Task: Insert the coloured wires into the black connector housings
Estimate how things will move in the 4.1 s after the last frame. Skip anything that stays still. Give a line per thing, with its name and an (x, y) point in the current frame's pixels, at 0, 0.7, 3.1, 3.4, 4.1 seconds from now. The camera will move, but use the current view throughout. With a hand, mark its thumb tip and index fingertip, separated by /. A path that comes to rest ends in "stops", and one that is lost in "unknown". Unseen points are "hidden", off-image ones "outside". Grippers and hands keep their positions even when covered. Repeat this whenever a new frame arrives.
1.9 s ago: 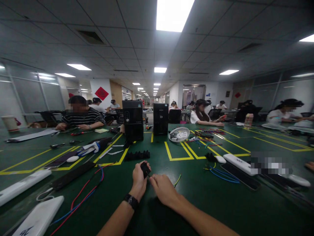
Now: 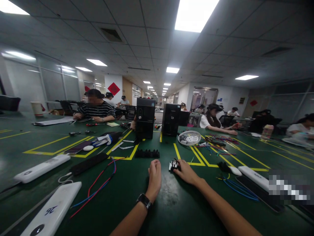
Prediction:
black connector housing: (174, 166) (164, 153) stops
black connector housing: (224, 167) (224, 167) hidden (197, 156) (167, 172)
long green-yellow wire: (191, 164) (181, 153) (100, 179) stops
left hand: (160, 163)/(159, 161) (177, 174)/(179, 170) (186, 190)/(188, 185) (175, 167)/(175, 165) (166, 164)/(169, 164)
right hand: (175, 170)/(176, 166) (167, 155)/(167, 155) unknown

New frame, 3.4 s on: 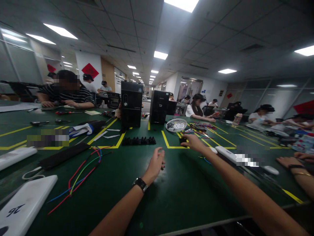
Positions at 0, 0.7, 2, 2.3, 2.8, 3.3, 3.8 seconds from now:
black connector housing: (184, 140) (156, 156) (144, 147) (147, 148) (147, 150) stops
short green-yellow wire: (206, 159) (206, 156) (151, 152) (155, 156) (156, 154) (155, 157) (155, 157)
left hand: (164, 150)/(164, 148) (156, 147)/(158, 148) (139, 140)/(144, 139) (142, 141)/(147, 140) (142, 142)/(147, 142) stops
right hand: (177, 142)/(177, 136) (211, 152)/(204, 150) (155, 152)/(156, 159) (159, 155)/(159, 162) (160, 156)/(159, 162) (159, 159)/(158, 164) (159, 159)/(157, 164)

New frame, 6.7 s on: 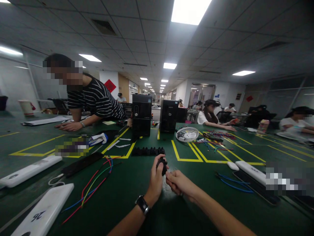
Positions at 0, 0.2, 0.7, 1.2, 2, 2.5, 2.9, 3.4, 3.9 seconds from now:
black connector housing: (162, 166) (163, 168) (155, 165) (157, 169) (153, 164) stops
short green-yellow wire: (167, 172) (167, 175) (162, 175) (163, 174) (159, 176) (157, 179) (159, 176) (157, 178) (156, 179)
left hand: (162, 162)/(165, 156) (161, 163)/(164, 158) (154, 158)/(156, 155) (150, 160)/(157, 158) (148, 156)/(150, 153) stops
right hand: (165, 171)/(170, 185) (165, 172)/(170, 188) (164, 179)/(163, 187) (165, 177)/(162, 180) (162, 181)/(160, 189) (157, 187)/(156, 191) (161, 181)/(159, 187) (158, 184)/(156, 189) (158, 185)/(156, 191)

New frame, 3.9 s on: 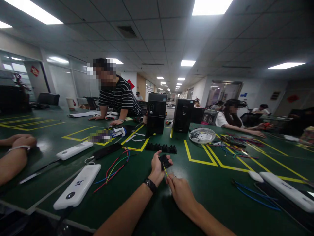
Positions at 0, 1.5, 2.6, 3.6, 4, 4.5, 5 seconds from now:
black connector housing: (173, 149) (173, 149) (173, 149) (176, 150) (199, 155) (219, 158) (219, 158)
black connector housing: (165, 161) (164, 159) (185, 154) (183, 152) (207, 157) (229, 160) (229, 160)
black connector housing: (149, 146) (149, 146) hidden (154, 145) (175, 150) (191, 154) (191, 154)
row of black connector housings: (161, 147) (161, 147) (161, 147) (165, 148) (187, 152) (205, 156) (205, 156)
short green-yellow wire: (167, 173) (165, 173) hidden hidden (222, 152) (207, 185) (138, 163)
left hand: (161, 153)/(161, 150) (163, 152)/(162, 148) (163, 144)/(163, 142) (154, 148)/(156, 141) (179, 143)/(177, 144) (194, 143)/(192, 143) (129, 147)/(126, 145)
right hand: (168, 178)/(166, 184) (167, 178)/(164, 185) (186, 157)/(188, 155) (185, 149)/(189, 147) (221, 155)/(217, 157) (203, 176)/(201, 183) (140, 159)/(139, 166)

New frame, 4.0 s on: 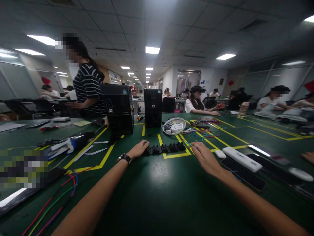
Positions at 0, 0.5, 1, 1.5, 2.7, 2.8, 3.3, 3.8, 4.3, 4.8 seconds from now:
black connector housing: (173, 148) (192, 145) stops
black connector housing: (181, 147) (199, 145) stops
black connector housing: (148, 151) (166, 149) (166, 149) (166, 149) (166, 149) (166, 149) (166, 148) (163, 167) (142, 163) (144, 164)
row of black connector housings: (160, 149) (179, 147) stops
long green-yellow wire: (50, 206) (50, 206) (50, 210) hidden (67, 218) (57, 223) (64, 211) stops
short green-yellow wire: (192, 144) (182, 186) (94, 189) (114, 196) (106, 182) stops
bunch of red and blue wires: (56, 206) (56, 206) outside (104, 207) (83, 205) (78, 210) stops
blue wire: hidden hidden hidden hidden hidden hidden (235, 178) (220, 173) (153, 175) (153, 175)
left hand: (150, 142)/(149, 143) (165, 139)/(164, 139) (74, 170)/(72, 168) (123, 179)/(127, 162) (94, 187)/(104, 170) (94, 182)/(101, 164) (172, 153)/(167, 146) (169, 173)/(159, 163) (148, 171)/(138, 161) (147, 175)/(142, 161)
right hand: (192, 147)/(189, 149) (177, 177)/(177, 186) (91, 187)/(92, 198) (124, 186)/(123, 190) (117, 207)/(109, 198) (149, 186)/(144, 186) (214, 175)/(213, 173) (196, 167)/(195, 171) (153, 174)/(152, 175) (154, 175)/(155, 176)

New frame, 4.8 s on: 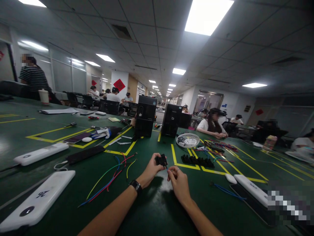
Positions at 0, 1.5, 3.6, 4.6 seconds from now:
black connector housing: (161, 161) (162, 162) (152, 156) (152, 153)
blue wire: (167, 170) (165, 172) (159, 179) hidden
left hand: (164, 168)/(160, 157) (167, 168)/(163, 157) (149, 151)/(147, 150) (172, 173)/(175, 164)
right hand: (169, 169)/(168, 172) (165, 172)/(165, 181) (160, 179)/(160, 184) (154, 154)/(154, 154)

